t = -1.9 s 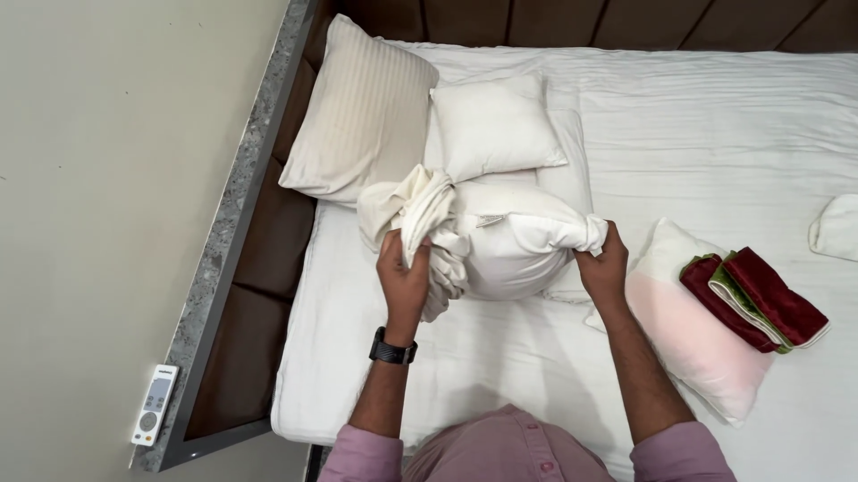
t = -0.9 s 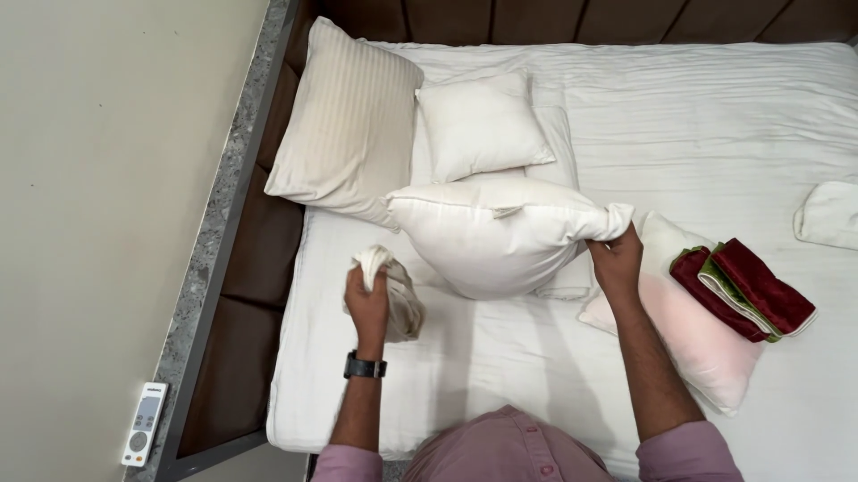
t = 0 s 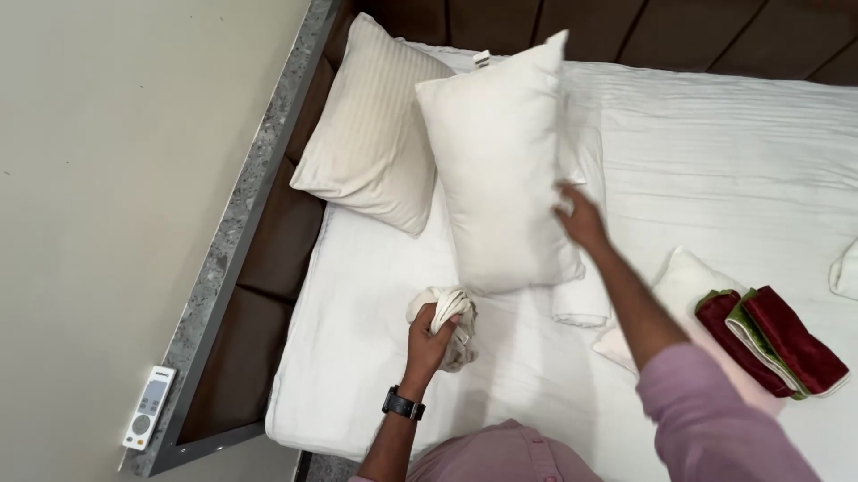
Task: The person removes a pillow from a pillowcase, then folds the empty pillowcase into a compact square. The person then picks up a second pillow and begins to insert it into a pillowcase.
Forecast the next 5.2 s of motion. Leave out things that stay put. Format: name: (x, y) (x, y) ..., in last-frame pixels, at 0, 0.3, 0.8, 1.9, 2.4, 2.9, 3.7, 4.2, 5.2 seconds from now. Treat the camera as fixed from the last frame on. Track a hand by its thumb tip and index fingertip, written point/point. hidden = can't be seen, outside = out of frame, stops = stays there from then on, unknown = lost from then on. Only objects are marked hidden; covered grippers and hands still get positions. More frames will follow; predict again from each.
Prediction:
plain white rectangular pillow: (499, 174) (516, 186) stops
cream pillowcase: (449, 325) (469, 315) (506, 328) (520, 330) (512, 325) (514, 315) (511, 309) (515, 310) (533, 298)
left hand: (460, 317)/(457, 308) (482, 316)/(478, 307) (473, 319)/(483, 295) (448, 315)/(447, 300) (418, 304)/(411, 318) (431, 296)/(425, 309) (400, 284)/(394, 278) (405, 279)/(408, 272) (431, 297)/(402, 258)
right hand: (554, 209)/(558, 187) (526, 304)/(521, 284) (535, 312)/(528, 289) (607, 290)/(595, 279) (602, 310)/(596, 276) (608, 278)/(599, 260) (608, 292)/(620, 278) (624, 297)/(624, 277) (664, 281)/(666, 267)

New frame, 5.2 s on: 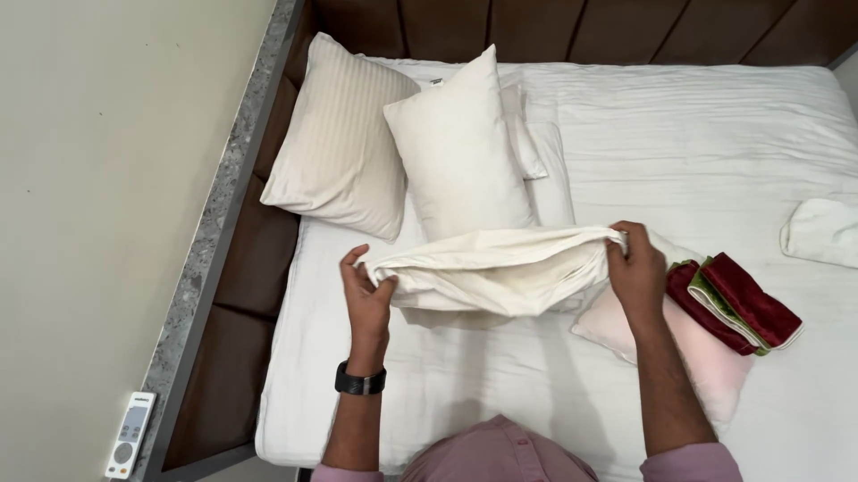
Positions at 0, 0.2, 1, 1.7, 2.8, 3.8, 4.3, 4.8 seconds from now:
cream pillowcase: (493, 273) (495, 274) (496, 269) (495, 268) (512, 263) (512, 253) (498, 162) (505, 171)
left hand: (396, 282)/(365, 249) (366, 276)/(342, 252) (342, 267)/(341, 245) (354, 276)/(353, 254) (359, 262)/(366, 232) (351, 215)/(363, 200) (348, 76)/(353, 63) (377, 258)/(379, 250)
right hand: (612, 243)/(612, 230) (637, 237)/(646, 238) (656, 224)/(658, 205) (649, 235)/(656, 237) (711, 228)/(698, 219) (676, 217)/(683, 187) (670, 25)/(675, 21) (669, 211)/(667, 203)

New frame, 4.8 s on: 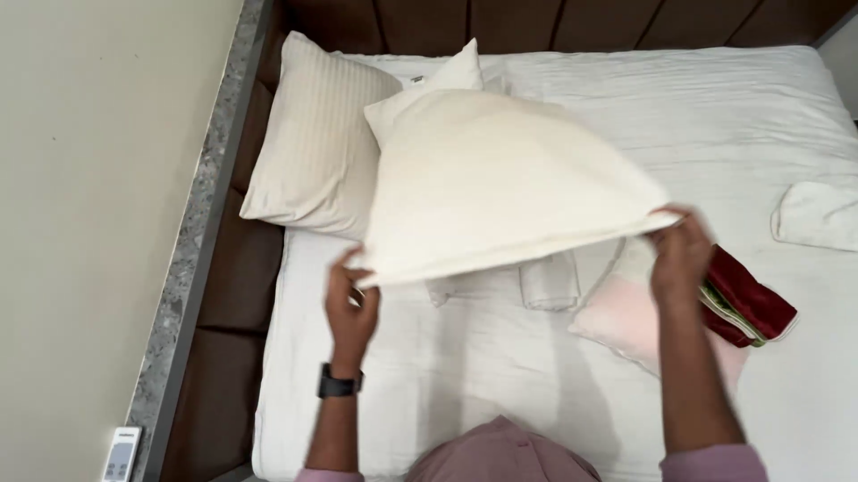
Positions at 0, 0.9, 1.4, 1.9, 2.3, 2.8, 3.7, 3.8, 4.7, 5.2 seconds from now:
cream pillowcase: (496, 187) (489, 280) (494, 284) (494, 270) (491, 268) (495, 274) (499, 278) (495, 279) (630, 309) (538, 254)
left hand: (370, 283)/(372, 275) (419, 405)/(421, 398) (432, 413)/(437, 409) (486, 355)/(478, 348) (494, 351)/(484, 338) (470, 339)/(473, 333) (530, 350)/(516, 315) (538, 352)/(525, 334) (395, 356)/(399, 346) (292, 285)/(288, 268)
right hand: (664, 218)/(660, 210) (590, 370)/(583, 374) (587, 384)/(587, 382) (485, 369)/(473, 341) (498, 347)/(493, 340) (561, 324)/(555, 321) (535, 301)/(529, 297) (531, 301)/(524, 298) (773, 189)/(784, 185) (816, 202)/(792, 203)

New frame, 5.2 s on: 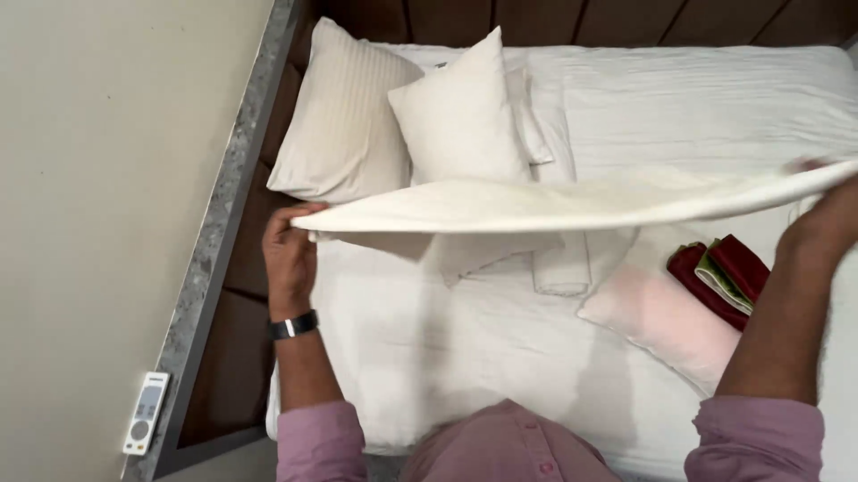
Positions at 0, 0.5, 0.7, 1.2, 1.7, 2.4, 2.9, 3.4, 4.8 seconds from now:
cream pillowcase: (550, 209) (514, 249) (527, 250) (546, 268) (511, 309) (499, 320) (496, 323) (497, 325) (506, 317)
left hand: (309, 230)/(305, 212) (338, 267)/(345, 256) (334, 269)/(340, 253) (285, 282)/(289, 274) (453, 240)/(467, 232) (496, 251)/(501, 241) (489, 255)/(493, 246) (499, 255)/(488, 215) (503, 250)/(488, 215)
right hand: (838, 166)/(813, 168) (724, 203)/(726, 205) (746, 192)/(748, 193) (843, 216)/(813, 208) (566, 215)/(563, 208) (507, 249)/(507, 243) (501, 252)/(500, 244) (501, 246)/(494, 241) (505, 239)/(499, 234)

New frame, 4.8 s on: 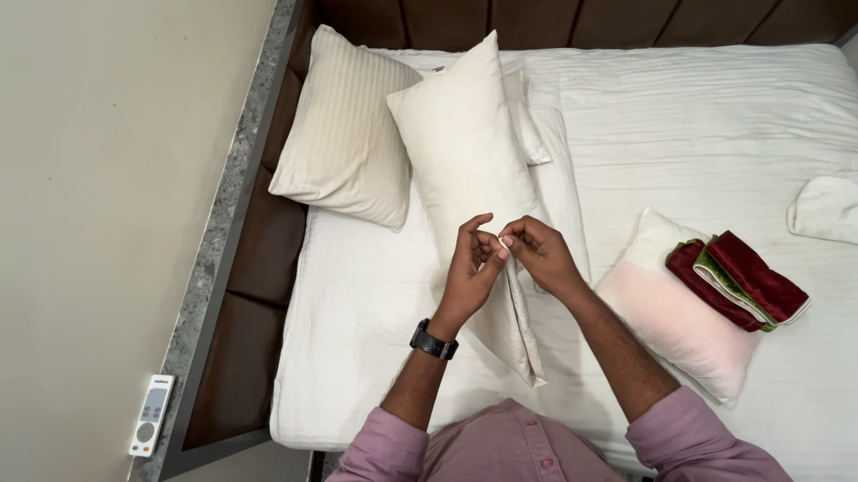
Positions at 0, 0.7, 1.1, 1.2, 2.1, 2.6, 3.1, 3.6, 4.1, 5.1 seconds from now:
cream pillowcase: (507, 319) (496, 313) (498, 304) (508, 285) (532, 260) (539, 270) (551, 263) (564, 247) (567, 213) (512, 232)
left hand: (504, 251)/(488, 216) (501, 251)/(494, 223) (513, 267)/(507, 248) (503, 282)/(502, 273) (446, 251)/(445, 235) (446, 251)/(454, 257) (464, 254)/(468, 234) (483, 211)/(490, 208) (486, 158)/(491, 154) (448, 293)/(449, 292)
right hand: (505, 240)/(499, 235) (510, 253)/(506, 238) (533, 238)/(532, 232) (548, 229)/(547, 223) (651, 220)/(654, 213) (650, 231)/(650, 227) (664, 243)/(665, 236) (682, 240)/(682, 235) (688, 183)/(686, 182) (578, 278)/(577, 279)

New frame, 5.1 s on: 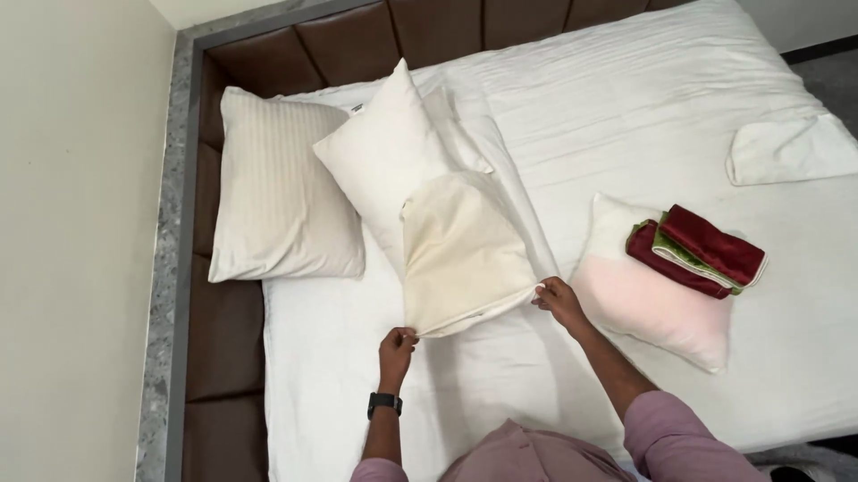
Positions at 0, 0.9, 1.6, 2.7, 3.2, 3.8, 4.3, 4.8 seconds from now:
cream pillowcase: (463, 257) (477, 282) (513, 309) (486, 312) (483, 308) (485, 311) (490, 304) (420, 378)
left hand: (413, 336)/(414, 335) (371, 309)/(375, 300) (389, 329)/(409, 322) (375, 311)/(372, 304) (370, 314)/(369, 309) (391, 327)/(384, 304) (416, 316)/(394, 287) (470, 319)/(454, 286)
right hand: (538, 287)/(538, 286) (600, 231)/(599, 228) (606, 231)/(606, 228) (588, 240)/(593, 230) (594, 245)/(579, 242) (580, 266)/(574, 232) (572, 267)/(579, 233) (477, 326)/(469, 287)

